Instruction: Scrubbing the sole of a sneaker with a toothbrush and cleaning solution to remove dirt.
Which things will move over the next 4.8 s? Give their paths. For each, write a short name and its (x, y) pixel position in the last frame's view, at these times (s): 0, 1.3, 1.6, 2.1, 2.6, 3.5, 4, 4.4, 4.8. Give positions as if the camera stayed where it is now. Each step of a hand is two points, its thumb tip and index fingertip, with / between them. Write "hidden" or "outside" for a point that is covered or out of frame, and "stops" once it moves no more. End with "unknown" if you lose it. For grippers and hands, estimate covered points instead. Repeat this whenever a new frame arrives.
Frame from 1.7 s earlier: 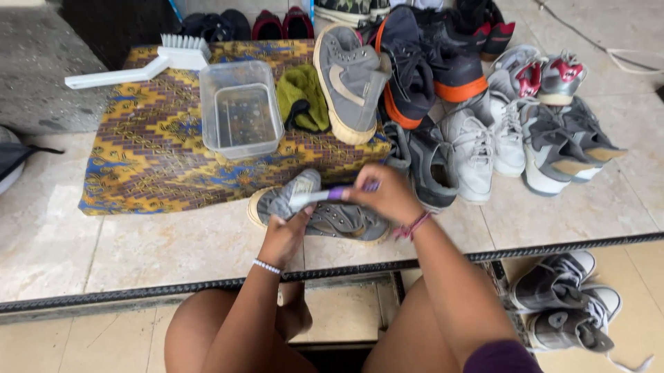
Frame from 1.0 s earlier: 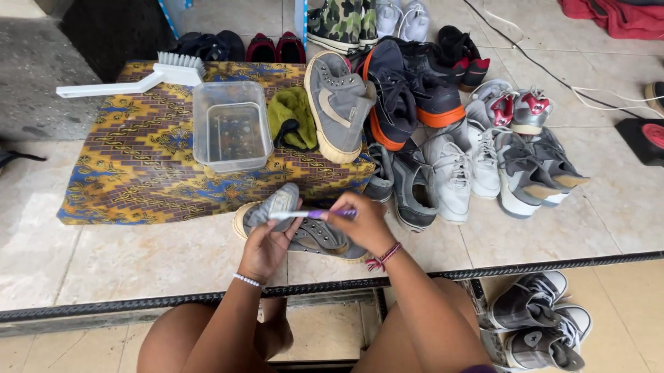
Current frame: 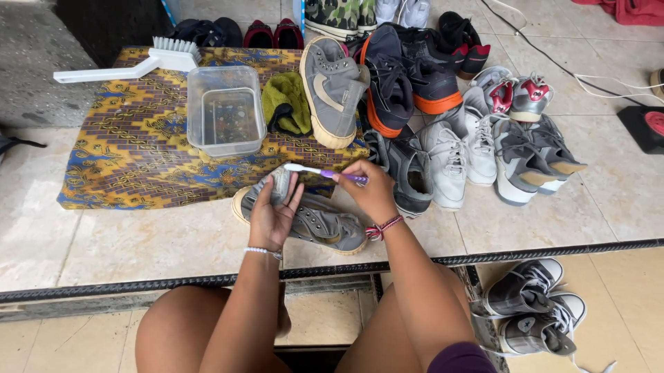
purple and white toothbrush: (326, 173) (315, 190) (336, 192) (323, 198) (323, 201) (321, 198) (328, 189) (325, 187) (307, 210)
left hand: (271, 178)/(281, 174) (232, 193)/(279, 174) (269, 189)/(286, 181) (275, 196)/(288, 182) (271, 190)/(287, 180) (267, 192)/(281, 187) (272, 190)/(287, 187) (272, 184)/(292, 183) (272, 187)/(287, 187)
right hand: (336, 180)/(342, 176) (328, 195)/(334, 191) (347, 196)/(357, 193) (335, 199)/(342, 197) (337, 204)/(344, 197) (328, 191)/(336, 186) (331, 181)/(347, 185) (329, 172)/(344, 176) (312, 188)/(331, 191)

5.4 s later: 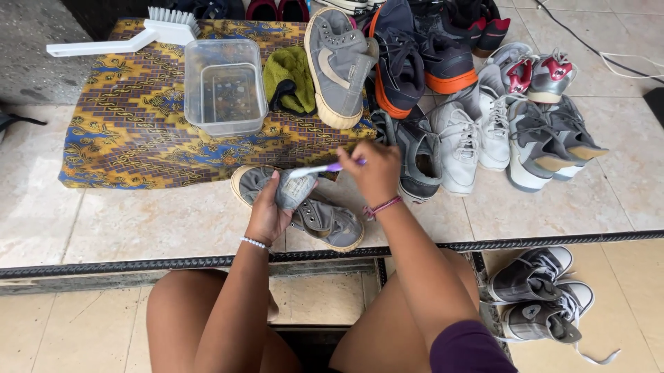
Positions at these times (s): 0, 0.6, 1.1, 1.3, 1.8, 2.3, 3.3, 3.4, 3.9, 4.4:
purple and white toothbrush: (330, 168) (332, 159) (303, 192) (334, 160) (316, 187) (332, 167) (346, 162) (327, 180) (334, 167) (317, 191)
left hand: (280, 171)/(291, 170) (292, 198)/(294, 190) (310, 192)/(307, 174) (311, 189)/(313, 176) (304, 203)/(301, 187) (308, 189)/(308, 176) (316, 190)/(322, 185) (319, 194)/(320, 184) (316, 191)/(315, 182) (313, 193)/(318, 185)
right hand: (335, 149)/(354, 161) (349, 141)/(360, 156) (315, 172)/(328, 183) (353, 142)/(360, 156) (328, 165)/(339, 178) (336, 147)/(354, 164) (356, 144)/(367, 161) (332, 161)/(344, 168) (339, 147)/(353, 159) (316, 171)/(335, 178)

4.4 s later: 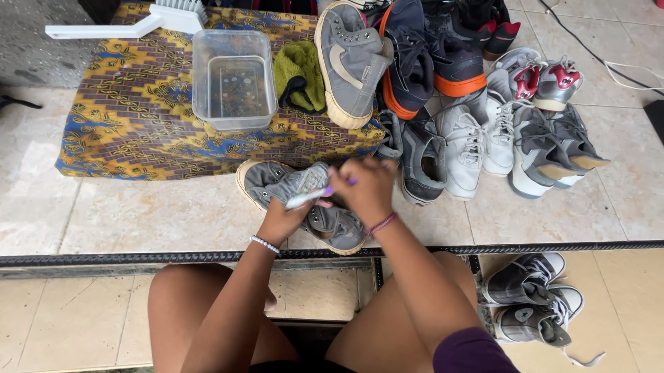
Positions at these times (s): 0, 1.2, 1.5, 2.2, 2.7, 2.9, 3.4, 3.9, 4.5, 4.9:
purple and white toothbrush: (325, 192) (342, 168) (337, 180) (341, 171) (341, 175) (318, 189) (309, 100) (259, 108) (309, 189) (301, 188)
gray laceless sneaker with cream sole: (302, 205) (302, 204) (302, 204) (302, 202) (305, 205) (305, 203) (308, 188) (293, 187) (297, 196) (298, 192)
left hand: (321, 194)/(326, 186) (312, 199)/(322, 177) (315, 202)/(326, 176) (313, 201)/(324, 174) (312, 206)/(325, 184) (316, 210)/(310, 203) (327, 180)/(322, 196) (329, 181)/(322, 186) (323, 196)/(317, 177) (321, 199)/(325, 175)
right hand: (324, 172)/(344, 179) (344, 150)/(363, 162) (335, 161)/(357, 173) (341, 154)/(361, 164) (344, 159)/(366, 165) (320, 173)/(341, 179) (330, 112)/(326, 94) (281, 115)/(268, 110) (324, 196)/(316, 194) (311, 194)/(304, 193)

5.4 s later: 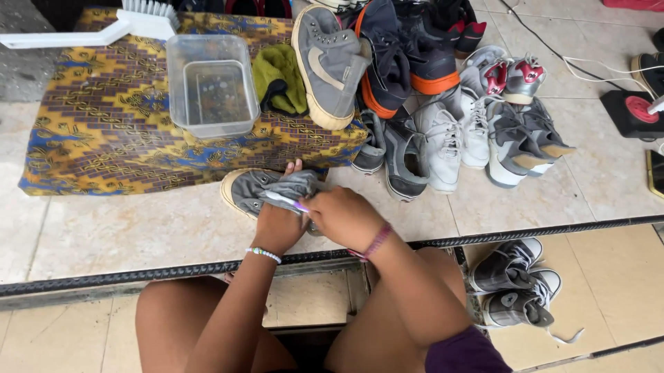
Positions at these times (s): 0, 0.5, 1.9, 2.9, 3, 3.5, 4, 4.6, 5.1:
purple and white toothbrush: (301, 206) (304, 201) (311, 197) (284, 193) (287, 201) (300, 209) (318, 185) (309, 181) (304, 187)
left hand: (309, 206)/(311, 179) (312, 202)/(311, 174) (306, 199)/(303, 175) (307, 209)/(296, 207) (308, 211)/(296, 211) (314, 217)/(298, 229) (297, 195)/(294, 175) (301, 197)/(291, 187) (289, 189)/(285, 199)
right hand: (309, 209)/(310, 217) (315, 208)/(314, 215) (327, 211)/(321, 208) (293, 205)/(294, 205) (295, 209)/(300, 216) (317, 213)/(322, 225) (333, 195)/(323, 194) (321, 191)/(316, 191) (319, 194)/(308, 183)

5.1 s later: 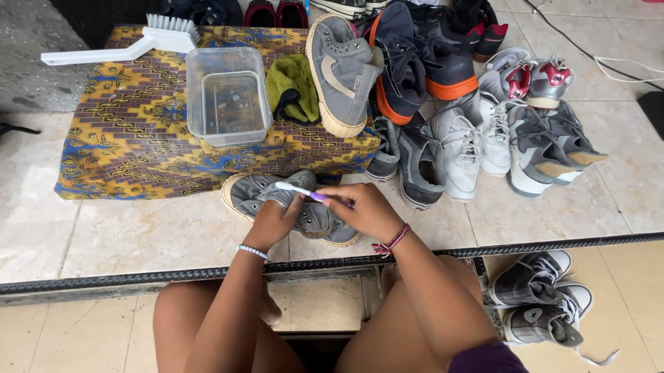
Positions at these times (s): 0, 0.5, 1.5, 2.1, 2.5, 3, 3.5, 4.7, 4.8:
purple and white toothbrush: (315, 196) (320, 191) (312, 189) (313, 185) (309, 197) (307, 205) (315, 184) (325, 178) (314, 188)
gray laceless sneaker with cream sole: (292, 205) (293, 206) (297, 208) (296, 214) (296, 215) (294, 216) (296, 214) (303, 216) (304, 215)
left hand: (302, 198)/(298, 207) (285, 186)/(274, 192) (268, 176)/(292, 166) (259, 178)/(279, 170) (256, 178)/(285, 168) (253, 178)/(281, 169) (272, 173)/(291, 170) (263, 163)/(283, 167) (267, 159)/(288, 163)
right hand: (329, 204)/(319, 192) (330, 198)/(329, 200) (323, 198)/(323, 196) (325, 201)/(324, 205) (321, 207)/(319, 216) (321, 213)/(320, 218) (326, 193)/(324, 199) (341, 188)/(333, 189) (331, 197)/(324, 196)

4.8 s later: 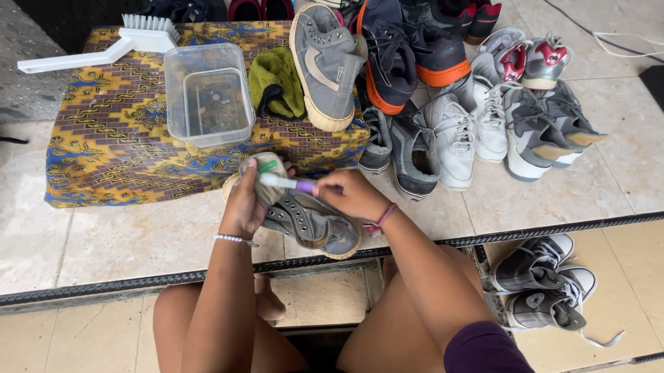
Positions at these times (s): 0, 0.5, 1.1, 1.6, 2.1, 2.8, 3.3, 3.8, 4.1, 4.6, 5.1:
purple and white toothbrush: (303, 185) (296, 185) (283, 198) (285, 187) (311, 169) (295, 171) (245, 136) (261, 141) (304, 188) (306, 180) (302, 185)
left hand: (253, 158)/(276, 161) (244, 161)/(277, 160) (245, 166)/(276, 159) (245, 169)/(270, 161) (251, 163)/(278, 162) (248, 167)/(265, 162) (299, 191)/(285, 169) (298, 187)/(283, 174) (295, 189)/(283, 176) (275, 180)/(279, 169) (251, 172)/(262, 170)
right hand: (320, 194)/(313, 194) (312, 193)/(304, 195) (300, 201)/(296, 210) (302, 196)/(297, 202) (324, 180)/(320, 179) (310, 180)/(308, 190) (260, 146)/(262, 142) (287, 158)/(272, 144) (322, 195)/(312, 189) (321, 188)/(313, 178) (318, 189)/(315, 187)

